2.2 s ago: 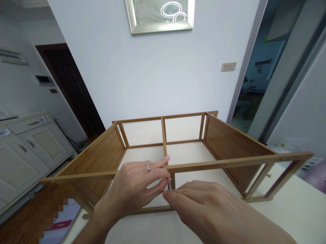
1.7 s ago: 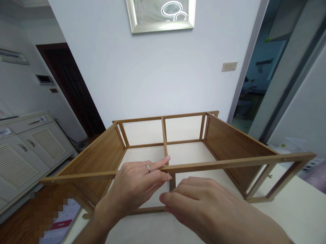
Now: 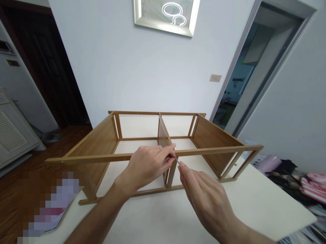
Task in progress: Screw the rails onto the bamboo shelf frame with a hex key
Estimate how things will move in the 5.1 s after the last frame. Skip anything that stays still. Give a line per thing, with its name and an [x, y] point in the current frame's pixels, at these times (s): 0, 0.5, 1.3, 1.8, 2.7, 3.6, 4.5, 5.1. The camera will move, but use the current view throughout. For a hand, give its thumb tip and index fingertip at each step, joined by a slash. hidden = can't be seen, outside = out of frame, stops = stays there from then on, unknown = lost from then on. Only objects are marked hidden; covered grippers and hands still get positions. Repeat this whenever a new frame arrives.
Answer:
left hand: [171, 156]/[172, 154] [170, 156]/[172, 155] [171, 158]/[174, 153] [177, 161]/[185, 168] [177, 156]/[180, 161] [175, 155]/[180, 158] [175, 155]/[180, 161] [175, 155]/[179, 160]
right hand: [187, 177]/[176, 168] [188, 178]/[176, 168] [181, 167]/[180, 172] [183, 173]/[177, 164] [192, 187]/[177, 173] [177, 175]/[176, 172] [182, 165]/[179, 187] [181, 174]/[182, 170]

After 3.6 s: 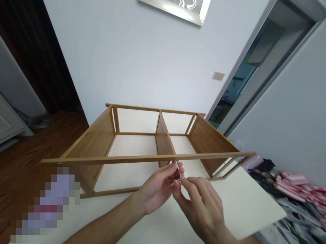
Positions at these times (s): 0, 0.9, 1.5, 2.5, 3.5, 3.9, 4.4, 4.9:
right hand: [179, 183]/[179, 181] [185, 175]/[180, 195] [184, 183]/[184, 179] [177, 184]/[178, 178] [185, 182]/[185, 191] [183, 183]/[185, 188] [184, 180]/[185, 189] [191, 183]/[183, 182]

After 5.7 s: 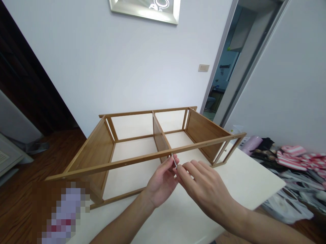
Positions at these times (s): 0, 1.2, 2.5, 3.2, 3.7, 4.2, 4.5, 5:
silver L-shaped hex key: [175, 161] [174, 160] [190, 161] [172, 158] stops
left hand: [174, 156]/[175, 156] [175, 157]/[176, 157] [183, 165]/[185, 165] [169, 166]/[168, 167] [170, 156]/[167, 155] [169, 155]/[167, 158] stops
right hand: [186, 171]/[180, 174] [178, 166]/[184, 178] [185, 164]/[185, 166] [177, 160]/[173, 163] [177, 160]/[173, 162] [176, 161]/[172, 164] [174, 161]/[171, 164] [175, 161]/[170, 166]

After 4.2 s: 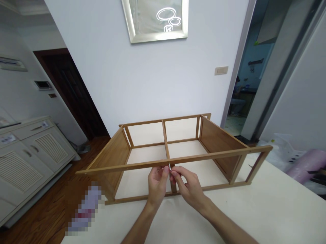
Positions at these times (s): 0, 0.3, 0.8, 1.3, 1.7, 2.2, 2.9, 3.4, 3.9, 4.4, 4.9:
left hand: [167, 165]/[168, 168] [168, 164]/[167, 168] [166, 164]/[167, 167] [166, 164]/[168, 169] [165, 163]/[168, 169] [169, 175]/[168, 175] [164, 164]/[172, 156] [161, 162]/[169, 158] [161, 172]/[160, 170] [159, 174]/[158, 176] [158, 175]/[158, 179]
right hand: [174, 172]/[170, 175] [173, 172]/[169, 175] [172, 172]/[168, 177] [174, 172]/[170, 176] [176, 171]/[171, 173] [174, 171]/[172, 171] [174, 175]/[169, 183] [166, 173]/[157, 183] [164, 172]/[150, 176] [163, 172]/[152, 179] [167, 179]/[167, 186]

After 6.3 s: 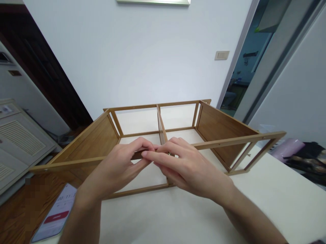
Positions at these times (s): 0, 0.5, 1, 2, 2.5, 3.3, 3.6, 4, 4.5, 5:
silver L-shaped hex key: [171, 155] hidden hidden [177, 157] [176, 160] [170, 160] stops
left hand: [154, 153]/[152, 153] [159, 159]/[159, 153] [156, 154]/[161, 151] [160, 154]/[167, 144] stops
right hand: [159, 162]/[145, 157] [164, 160]/[153, 159] [166, 156]/[153, 158] [190, 156]/[191, 162] [193, 164]/[193, 173] [174, 165]/[176, 169] [169, 168]/[174, 169] [165, 165]/[174, 179] [168, 168]/[173, 176] [169, 167]/[175, 169]

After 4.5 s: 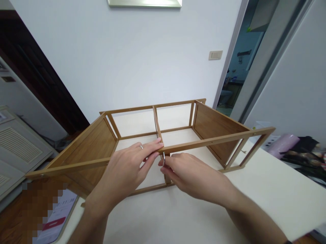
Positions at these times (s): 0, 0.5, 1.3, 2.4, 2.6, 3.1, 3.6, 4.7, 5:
silver L-shaped hex key: [164, 160] [163, 160] [163, 161] [155, 160] [152, 160] [149, 159] [150, 154] hidden hidden
left hand: [157, 154]/[162, 145] [156, 153]/[163, 144] [158, 161]/[161, 144] [150, 160]/[162, 142] [152, 161]/[159, 143] [144, 162]/[146, 150] [144, 155]/[144, 153] [152, 154]/[144, 154] [160, 153]/[156, 155]
right hand: [164, 168]/[169, 175] [165, 167]/[170, 168] [165, 164]/[164, 159] [168, 160]/[163, 162] [166, 160]/[164, 162] [162, 160]/[165, 164] [160, 156]/[163, 162] [161, 153]/[151, 150] [162, 149]/[161, 156]

